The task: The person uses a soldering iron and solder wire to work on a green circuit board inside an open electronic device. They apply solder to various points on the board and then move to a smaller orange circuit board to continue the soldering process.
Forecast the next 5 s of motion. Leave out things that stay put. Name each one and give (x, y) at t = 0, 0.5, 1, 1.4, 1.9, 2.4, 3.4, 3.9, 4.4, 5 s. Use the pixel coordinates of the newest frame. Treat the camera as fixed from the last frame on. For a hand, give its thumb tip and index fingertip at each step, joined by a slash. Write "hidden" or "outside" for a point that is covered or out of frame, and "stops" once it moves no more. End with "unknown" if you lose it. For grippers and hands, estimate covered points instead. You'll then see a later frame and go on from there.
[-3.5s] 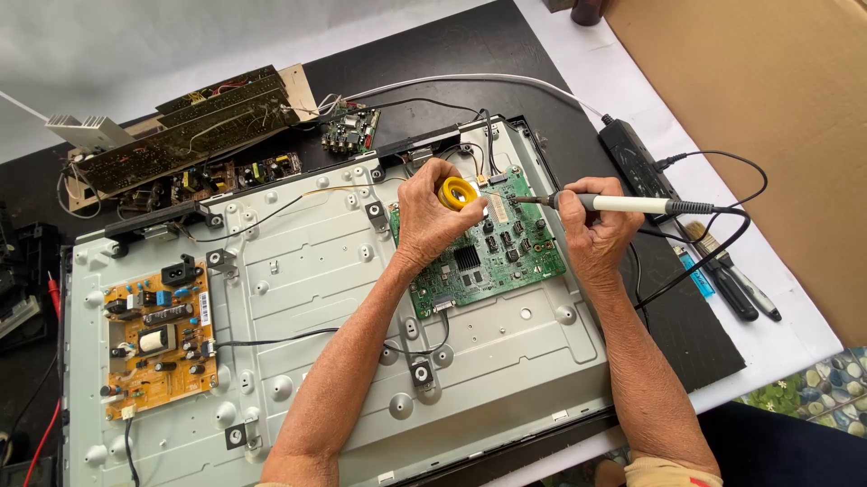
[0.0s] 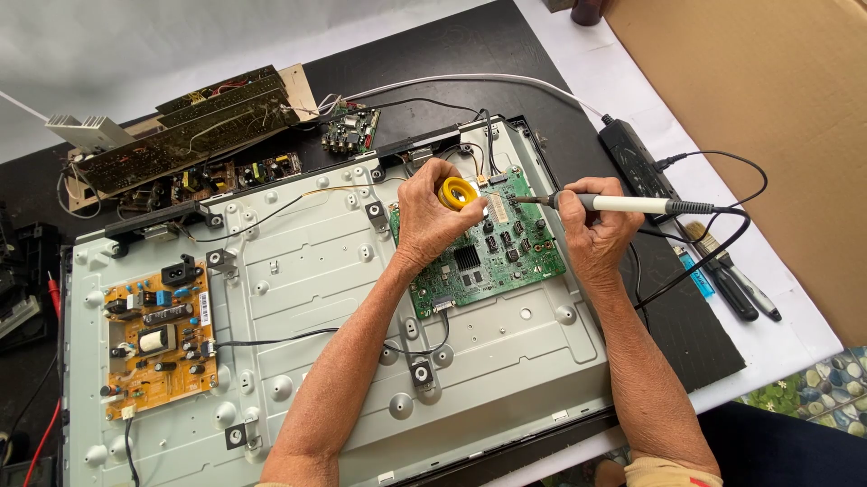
white and grey soldering iron: (616, 203) (616, 203) (616, 203) (620, 205) (621, 207) (621, 207) (622, 207) (621, 206) (643, 205) (657, 203)
yellow solder wire spool: (458, 193) (458, 193) (458, 194) (459, 197) (458, 197) (459, 198) (460, 197) (461, 196) (462, 201) (468, 272)
left hand: (486, 200)/(460, 185) (486, 200)/(460, 185) (486, 201)/(460, 185) (486, 205)/(461, 186) (487, 205)/(461, 187) (486, 206)/(462, 188) (486, 206)/(462, 188) (486, 206)/(462, 188) (494, 210)/(465, 188) (496, 277)/(465, 250)
right hand: (562, 188)/(568, 190) (562, 188)/(568, 190) (562, 188)/(568, 191) (568, 189)/(572, 194) (567, 191)/(571, 196) (567, 189)/(573, 195) (569, 189)/(573, 196) (568, 189)/(573, 196) (597, 186)/(593, 190) (610, 192)/(605, 196)

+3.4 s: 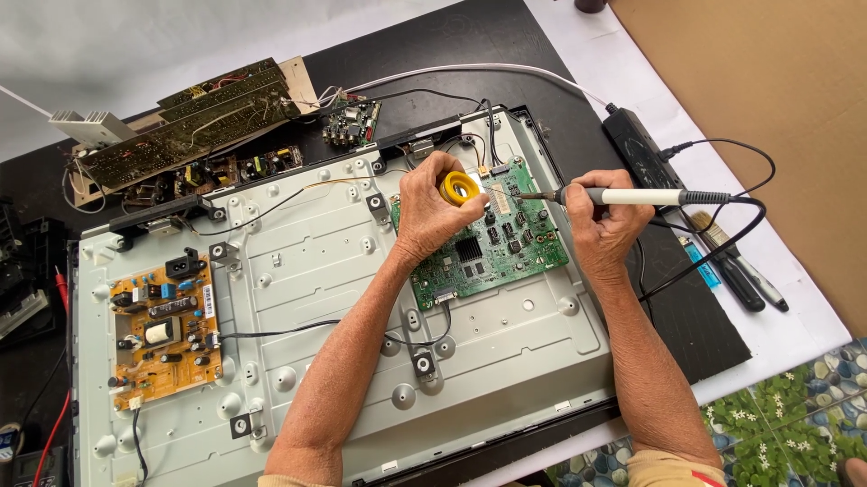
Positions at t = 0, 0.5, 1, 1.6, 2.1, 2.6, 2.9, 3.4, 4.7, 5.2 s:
white and grey soldering iron: (625, 196) (624, 196) (646, 194) (659, 192) (670, 189) (699, 253) (684, 258) (677, 291) (651, 304) (653, 301)
yellow solder wire spool: (459, 188) (461, 187) (461, 192) (468, 263) (496, 269) (498, 261) (494, 265) stops
left hand: (486, 196)/(462, 179) (486, 197)/(462, 178) (494, 201)/(465, 179) (496, 268)/(464, 242) (525, 285)/(502, 250) (524, 275)/(505, 242) (524, 281)/(503, 247) (519, 279)/(496, 246) stops
right hand: (570, 179)/(575, 186) (569, 179)/(575, 186) (598, 175)/(594, 180) (612, 181)/(607, 185) (621, 184)/(615, 196) (645, 233)/(637, 236) (664, 243)/(632, 251) (634, 262)/(634, 260) (614, 274)/(616, 269) (613, 273)/(621, 268)

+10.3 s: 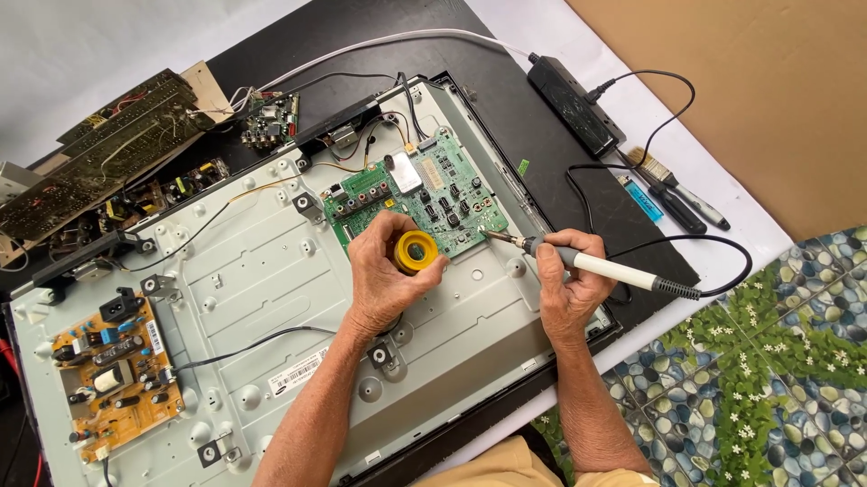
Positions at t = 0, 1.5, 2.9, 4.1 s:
white and grey soldering iron: (589, 264) (584, 262) (414, 138) (413, 153)
yellow solder wire spool: (416, 250) (409, 253) (276, 257) (310, 258)
left hand: (445, 252)/(414, 234) (439, 257)/(407, 237) (302, 248)/(275, 246) (342, 250)/(307, 244)
right hand: (545, 239)/(549, 237) (538, 244)/(542, 240) (371, 160)/(378, 163) (378, 174)/(392, 176)

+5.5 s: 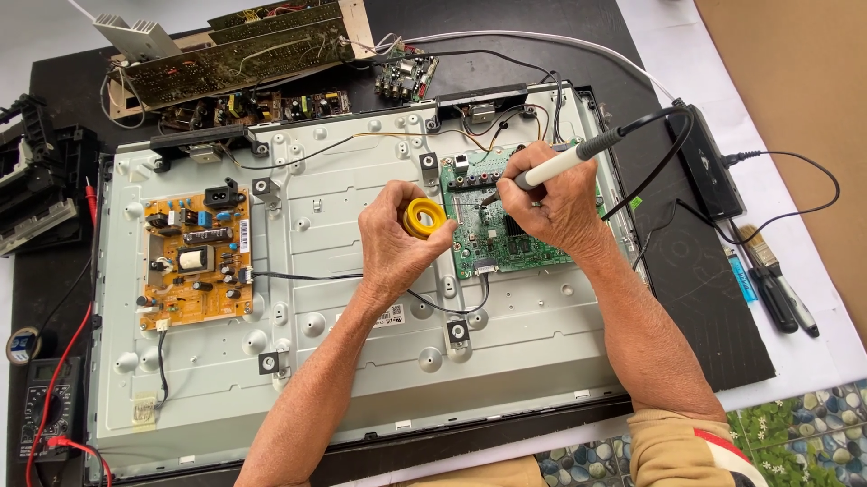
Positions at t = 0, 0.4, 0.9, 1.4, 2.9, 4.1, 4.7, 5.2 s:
white and grey soldering iron: (545, 170) (520, 194) (526, 193) (517, 196) stops
yellow solder wire spool: (424, 216) (430, 224) (435, 230) stops
left hand: (454, 221)/(426, 203) (458, 228)/(432, 206) (462, 235)/(436, 214) stops
right hand: (496, 175)/(506, 181) (486, 187)/(494, 194) (487, 188)/(496, 194) (484, 187)/(491, 196) stops

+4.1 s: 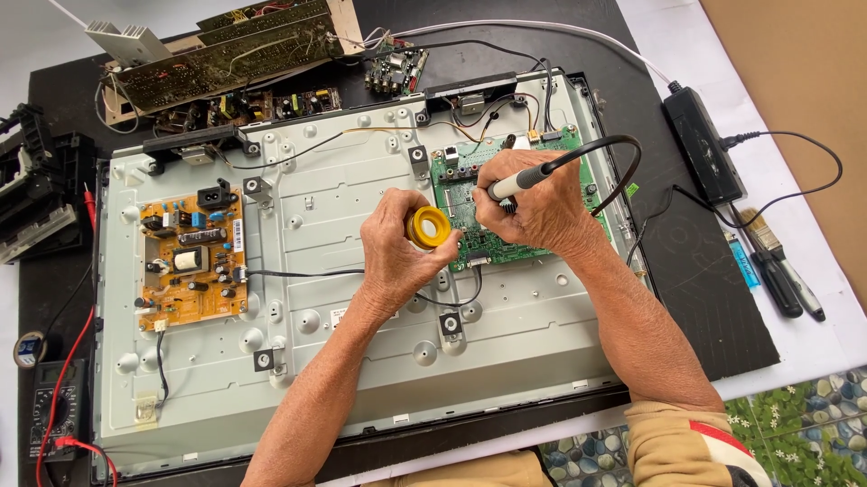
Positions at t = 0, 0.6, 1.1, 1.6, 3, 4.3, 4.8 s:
white and grey soldering iron: (507, 187) (507, 187) (506, 188) (505, 190) (510, 186) (522, 170) (520, 170)

